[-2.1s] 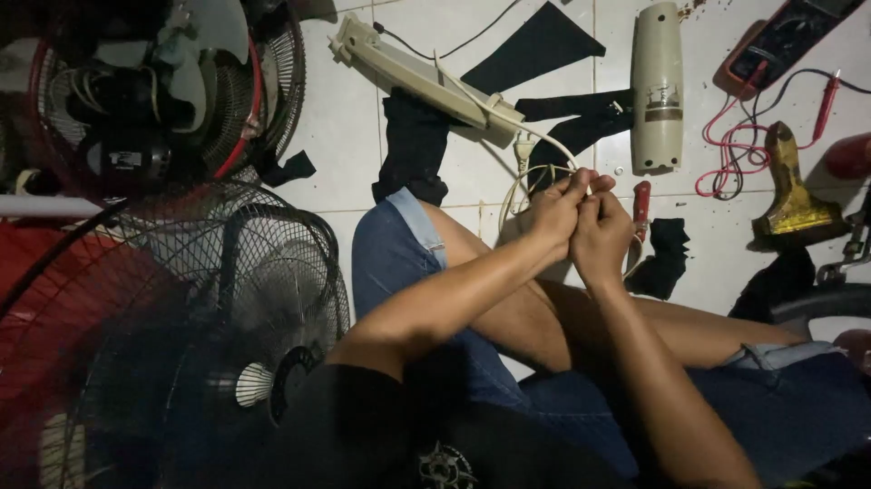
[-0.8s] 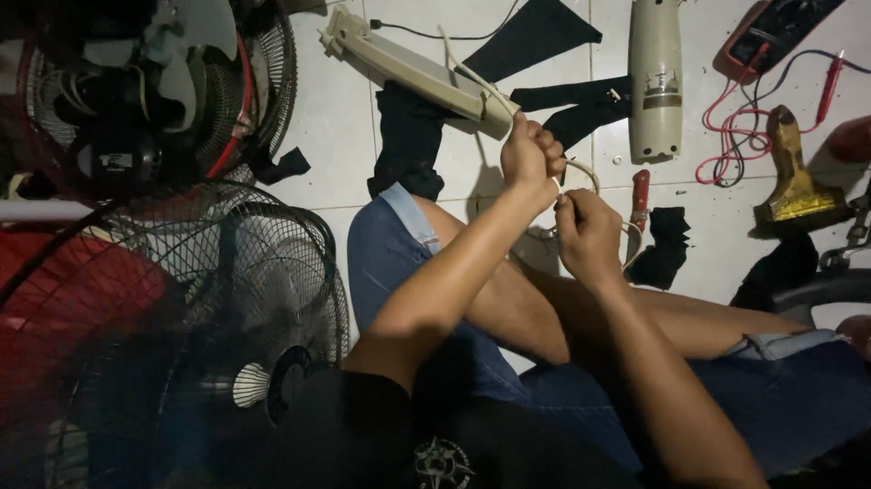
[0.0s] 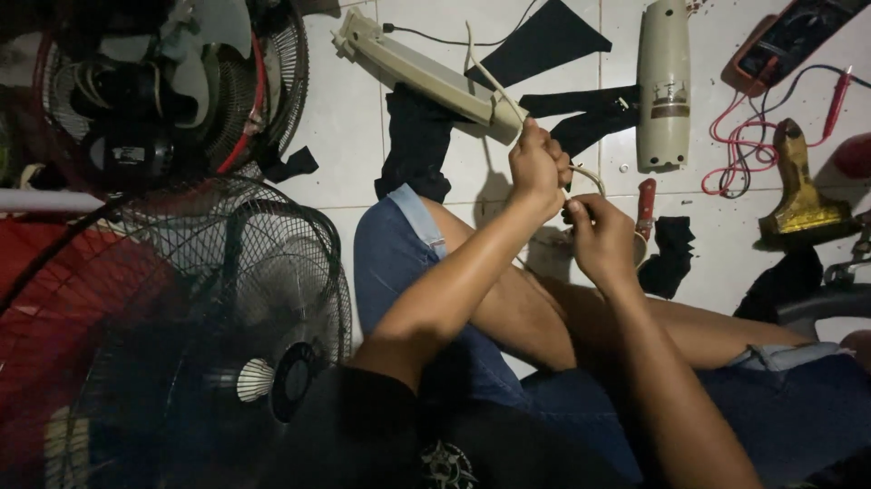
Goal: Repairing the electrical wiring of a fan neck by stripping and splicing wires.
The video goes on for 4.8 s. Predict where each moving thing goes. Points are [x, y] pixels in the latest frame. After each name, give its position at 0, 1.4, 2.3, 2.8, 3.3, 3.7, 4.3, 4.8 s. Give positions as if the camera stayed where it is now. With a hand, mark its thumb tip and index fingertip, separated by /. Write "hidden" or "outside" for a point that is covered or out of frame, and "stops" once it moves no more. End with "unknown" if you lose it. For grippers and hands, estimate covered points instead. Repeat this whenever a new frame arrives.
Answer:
cream sheathed electrical cable: [517, 111] [519, 107] [495, 106] [498, 106] [505, 103] [510, 103] [514, 100] [522, 125]
left hand: [522, 118]/[539, 144] [526, 110]/[539, 148] [500, 109]/[519, 136] [502, 110]/[520, 132] [509, 105]/[525, 134] [515, 108]/[529, 136] [519, 99]/[535, 133] [530, 134]/[545, 151]
right hand: [578, 204]/[567, 209] [580, 201]/[566, 208] [569, 188]/[571, 181] [562, 189]/[565, 185] [568, 188]/[564, 190] [570, 190]/[564, 190] [576, 189]/[570, 192] [569, 209]/[564, 215]

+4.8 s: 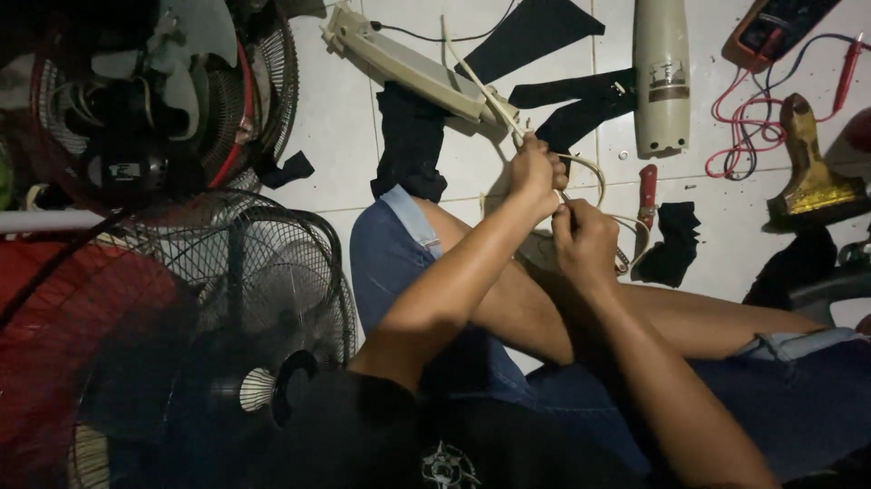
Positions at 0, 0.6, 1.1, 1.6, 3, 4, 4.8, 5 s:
cream sheathed electrical cable: [513, 125] [536, 129] [533, 132] [534, 129] [521, 118] [531, 120] [536, 119] [543, 123]
left hand: [523, 133]/[538, 150] [550, 142]/[558, 159] [545, 147]/[560, 158] [547, 144]/[560, 157] [529, 130]/[537, 147] [536, 127]/[542, 150] [547, 130]/[559, 152] [554, 136]/[572, 152]

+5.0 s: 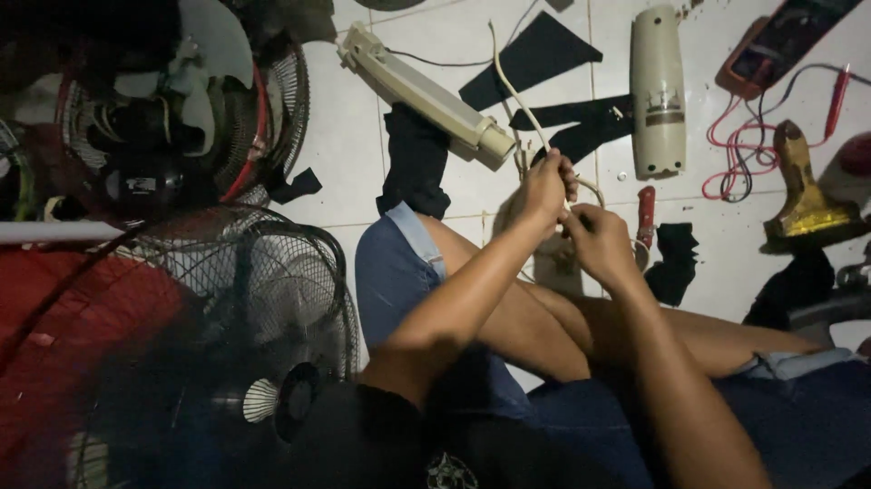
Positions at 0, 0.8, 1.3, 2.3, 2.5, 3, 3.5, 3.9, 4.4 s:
cream sheathed electrical cable: [543, 140] [532, 188] [557, 291] [557, 291] [538, 296] [541, 318] stops
left hand: [554, 152]/[571, 168] [516, 75]/[537, 77] [622, 200]/[644, 193] [639, 211]/[646, 212] [633, 205]/[651, 198] [631, 221]/[643, 216] [621, 233]/[642, 224] [632, 235]/[646, 224] [649, 230]/[658, 220]
right hand: [564, 215]/[561, 224] [565, 295]/[564, 292] [648, 163]/[639, 164] [680, 166]/[672, 185] [656, 182]/[666, 204] [641, 219]/[659, 214] [633, 238]/[658, 237] [659, 234]/[674, 229] [698, 195]/[680, 198]

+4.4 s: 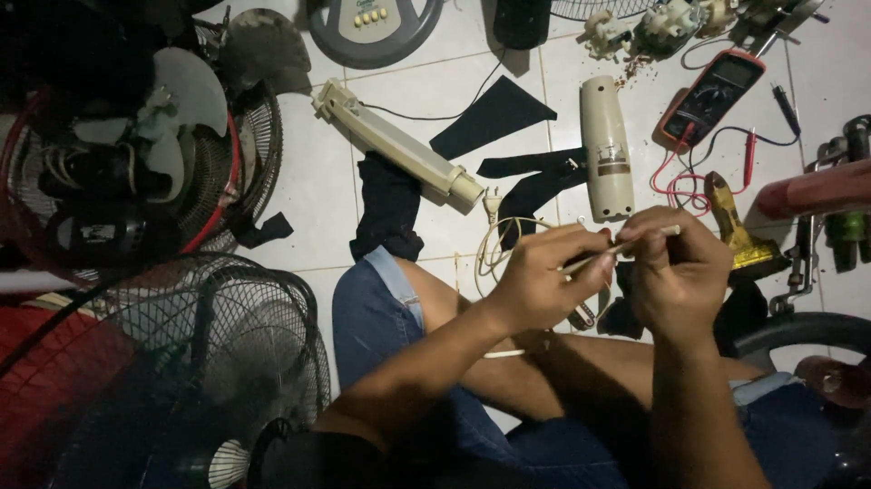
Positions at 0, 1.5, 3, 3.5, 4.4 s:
cream sheathed electrical cable: [506, 353] [506, 352] [501, 328] [546, 305] [518, 200]
left hand: [606, 264]/[612, 255] [597, 263]/[606, 254] [590, 268]/[617, 254] [599, 276]/[602, 202] [497, 120]/[468, 70]
right hand: [645, 232]/[629, 235] [632, 260]/[640, 247] [663, 230]/[623, 240] [643, 185]/[629, 195] [518, 333]/[513, 335]

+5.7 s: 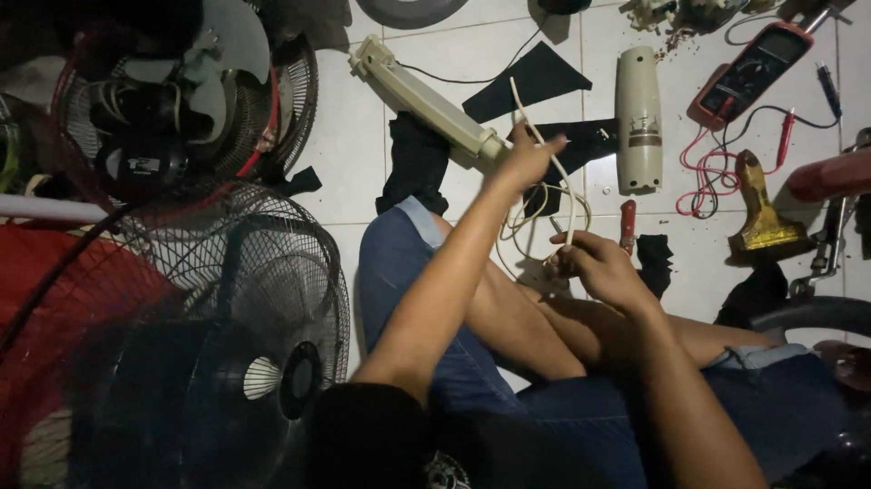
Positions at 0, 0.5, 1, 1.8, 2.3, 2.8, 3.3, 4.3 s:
cream sheathed electrical cable: [558, 166] [548, 169] [523, 161] [523, 164] [513, 164] stops
left hand: [563, 137]/[523, 118] [566, 213]/[575, 221] [522, 167]/[539, 183] [521, 176]/[534, 188] [513, 174]/[527, 186] stops

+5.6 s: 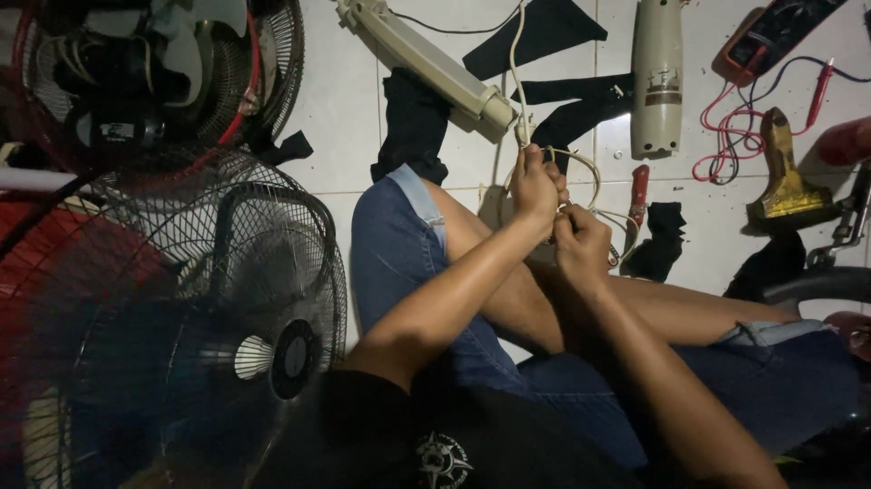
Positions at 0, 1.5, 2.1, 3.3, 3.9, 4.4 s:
cream sheathed electrical cable: [527, 136] [562, 118] [553, 119] [526, 112] [531, 96] [515, 92]
left hand: [529, 146]/[543, 152] [578, 139]/[586, 114] [567, 130]/[568, 123] [512, 61]/[533, 47] [530, 52]/[556, 50] outside
right hand: [562, 219]/[553, 222] [575, 200]/[571, 190] [586, 202]/[575, 190] [563, 219]/[548, 212] [549, 227]/[542, 220] [548, 230]/[552, 221]

